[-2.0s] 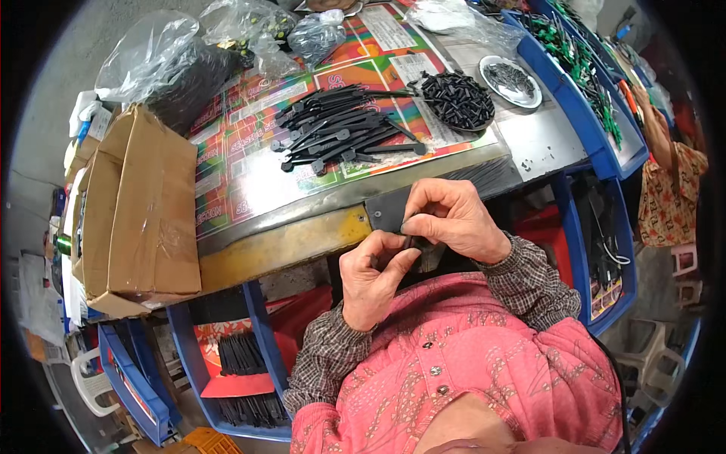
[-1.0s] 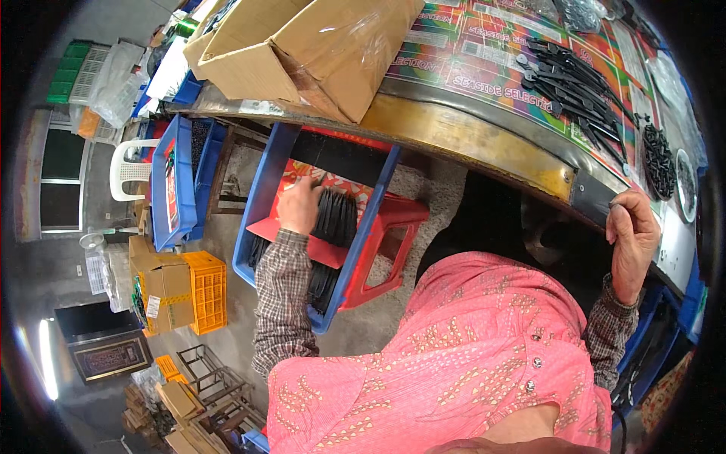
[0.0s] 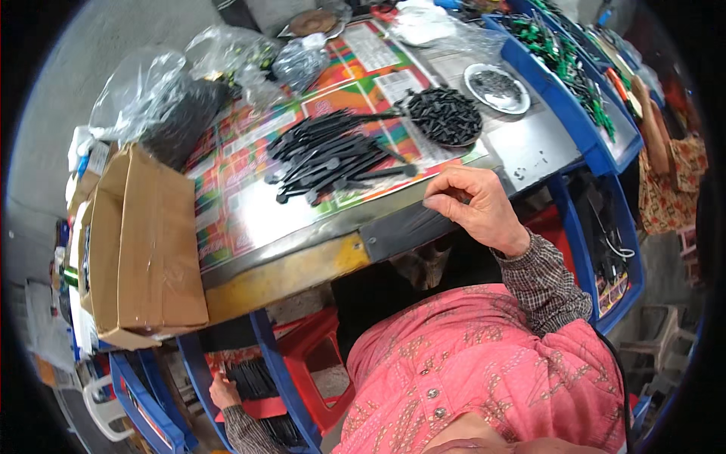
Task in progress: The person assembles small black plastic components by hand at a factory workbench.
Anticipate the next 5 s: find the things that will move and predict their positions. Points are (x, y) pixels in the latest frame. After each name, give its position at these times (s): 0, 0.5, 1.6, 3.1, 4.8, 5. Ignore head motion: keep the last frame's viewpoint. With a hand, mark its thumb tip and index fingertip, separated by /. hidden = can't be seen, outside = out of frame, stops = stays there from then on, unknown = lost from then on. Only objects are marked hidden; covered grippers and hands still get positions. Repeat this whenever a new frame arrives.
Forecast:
tiny metal spring: hidden hidden hidden (460, 155) (433, 226) (431, 229)
left hand: (232, 383)/(223, 377) (245, 357)/(234, 352) (321, 247)/(319, 243) (327, 169)/(324, 160) (411, 253)/(411, 245) (414, 258)/(411, 249)
right hand: (431, 202)/(433, 199) (507, 125)/(506, 122) (507, 100)/(510, 95) (469, 157)/(466, 151) (447, 224)/(440, 212) (443, 226)/(438, 218)

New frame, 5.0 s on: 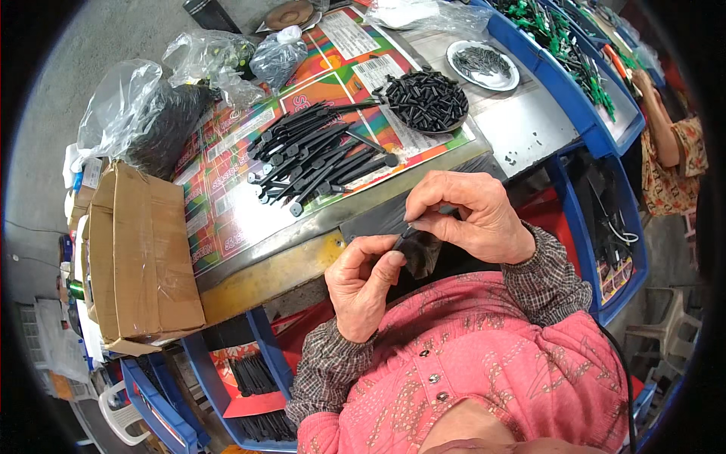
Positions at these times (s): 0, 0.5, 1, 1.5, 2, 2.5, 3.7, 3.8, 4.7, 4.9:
black plastic stick with round end: (399, 241) (400, 242) (395, 244) (396, 239) (366, 225) (369, 223) (396, 225) (392, 227) (376, 238) (375, 236)
tiny metal spring: (408, 226) (408, 228) (405, 227) (404, 224) (372, 210) (376, 209) (405, 206) (400, 207) hidden hidden
left hand: (396, 255)/(393, 245) (396, 257)/(391, 246) (396, 256)/(390, 243) (397, 250)/(389, 240) (364, 234)/(358, 221) (367, 233)/(360, 222) (394, 241)/(388, 227) (392, 241)/(384, 227) (379, 248)/(373, 232) (371, 247)/(366, 233)
right hand: (422, 222)/(415, 215) (422, 224)/(416, 218) (417, 227)/(414, 220) (412, 223)/(410, 212) (480, 118)/(475, 112) (477, 117)/(469, 103) (412, 242)/(418, 231) (410, 246)/(415, 236) (401, 258)/(402, 247) (394, 263)/(393, 245)

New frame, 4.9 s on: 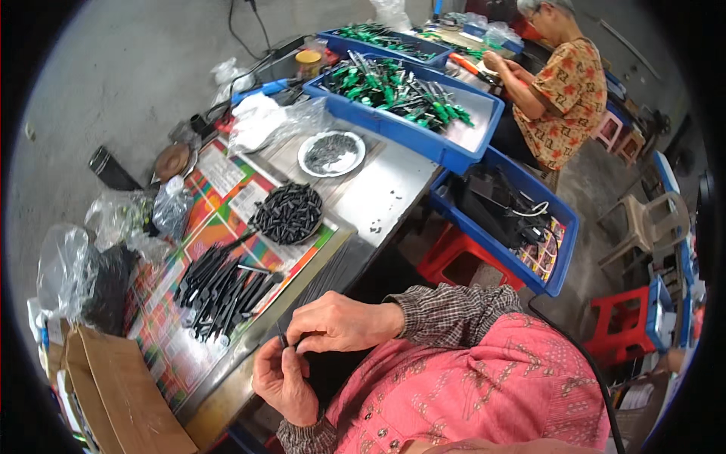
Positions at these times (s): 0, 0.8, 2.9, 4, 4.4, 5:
black plastic stick with round end: (285, 339) (295, 338) (301, 336) (303, 335) (300, 336) (309, 334)
right hand: (305, 355)/(300, 342) (306, 312)/(302, 308) (291, 330)/(296, 321) (297, 331)/(301, 325) (295, 332)/(298, 324) (302, 327)/(302, 322)

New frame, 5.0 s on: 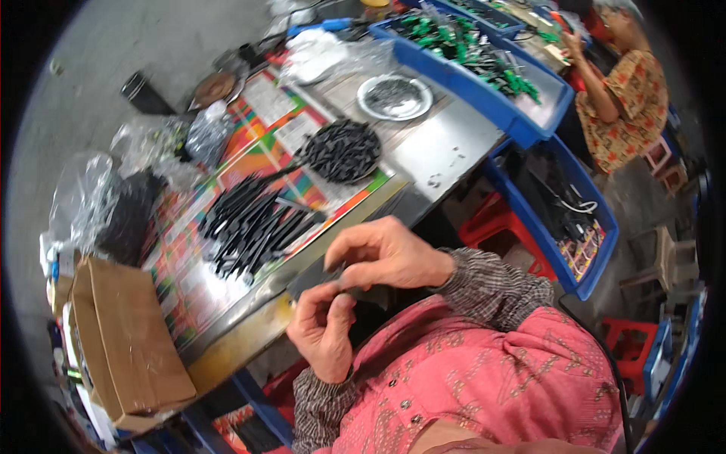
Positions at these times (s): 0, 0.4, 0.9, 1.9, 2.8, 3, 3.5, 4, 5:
black plastic stick with round end: hidden hidden hidden hidden (236, 280) (239, 271) (222, 286) (212, 295) (254, 281)
small black plastic cap: (339, 272) (340, 269) (336, 280) (327, 280) hidden hidden hidden hidden hidden
left hand: (342, 295)/(334, 291) (344, 296)/(337, 289) (345, 297)/(338, 290) (337, 295)/(327, 291) (240, 284)/(229, 272) (239, 280)/(229, 265) (228, 281)/(222, 276) (222, 288)/(218, 285) (264, 276)/(256, 276)
right hand: (338, 281)/(338, 275) (336, 279)/(337, 272) (337, 279)/(342, 276) (325, 281)/(331, 276) (333, 254)/(330, 249) (335, 253)/(333, 249) (372, 196)/(370, 192) (406, 114)/(405, 112) (402, 112)/(407, 107)

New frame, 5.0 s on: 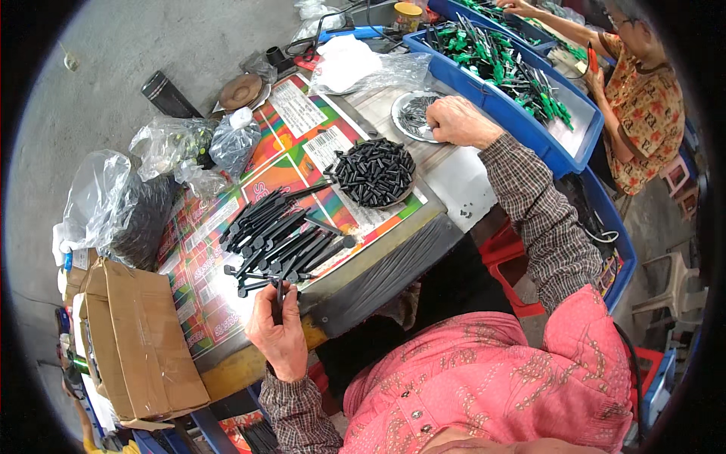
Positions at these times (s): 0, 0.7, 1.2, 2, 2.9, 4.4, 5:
black plastic stick with round end: (279, 297) (325, 310) (365, 311) (365, 317) (365, 317) (360, 319) (370, 319)
tiny metal spring: hidden (423, 177) (365, 304) (363, 304) (368, 307) (364, 302) (374, 301)
small black plastic cap: hidden hidden hidden hidden hidden (405, 187) (374, 286)
left hand: (290, 293)/(282, 292) (336, 316)/(330, 309) (373, 327)/(363, 324) (370, 330)/(358, 330) (365, 332)/(355, 323) (364, 327)/(354, 325) (372, 330)/(364, 327)
right hand: (438, 130)/(444, 125) (426, 187)/(426, 177) (382, 297)/(372, 298) (378, 296)/(364, 297) (377, 300)/(373, 291) (396, 191)/(402, 186) (379, 292)/(369, 279)

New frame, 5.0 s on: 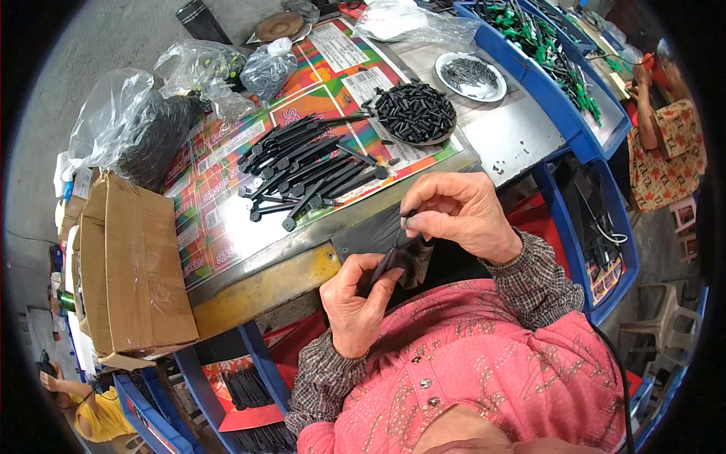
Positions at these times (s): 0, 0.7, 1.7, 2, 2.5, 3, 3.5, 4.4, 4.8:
black plastic stick with round end: (379, 270) (377, 273) (364, 272) (363, 268) (361, 269) (362, 270) (360, 270) (370, 269) (371, 268)
small black plastic cap: (408, 215) (399, 241) (388, 243) hidden hidden hidden hidden (386, 239) (383, 240)
right hand: (412, 222)/(404, 207) (402, 245)/(393, 236) (388, 253)/(392, 246) (385, 253)/(389, 246) (384, 249)/(387, 245) (381, 248)/(381, 242) (377, 246)/(372, 236) (389, 240)/(387, 237) (384, 239)/(384, 236)

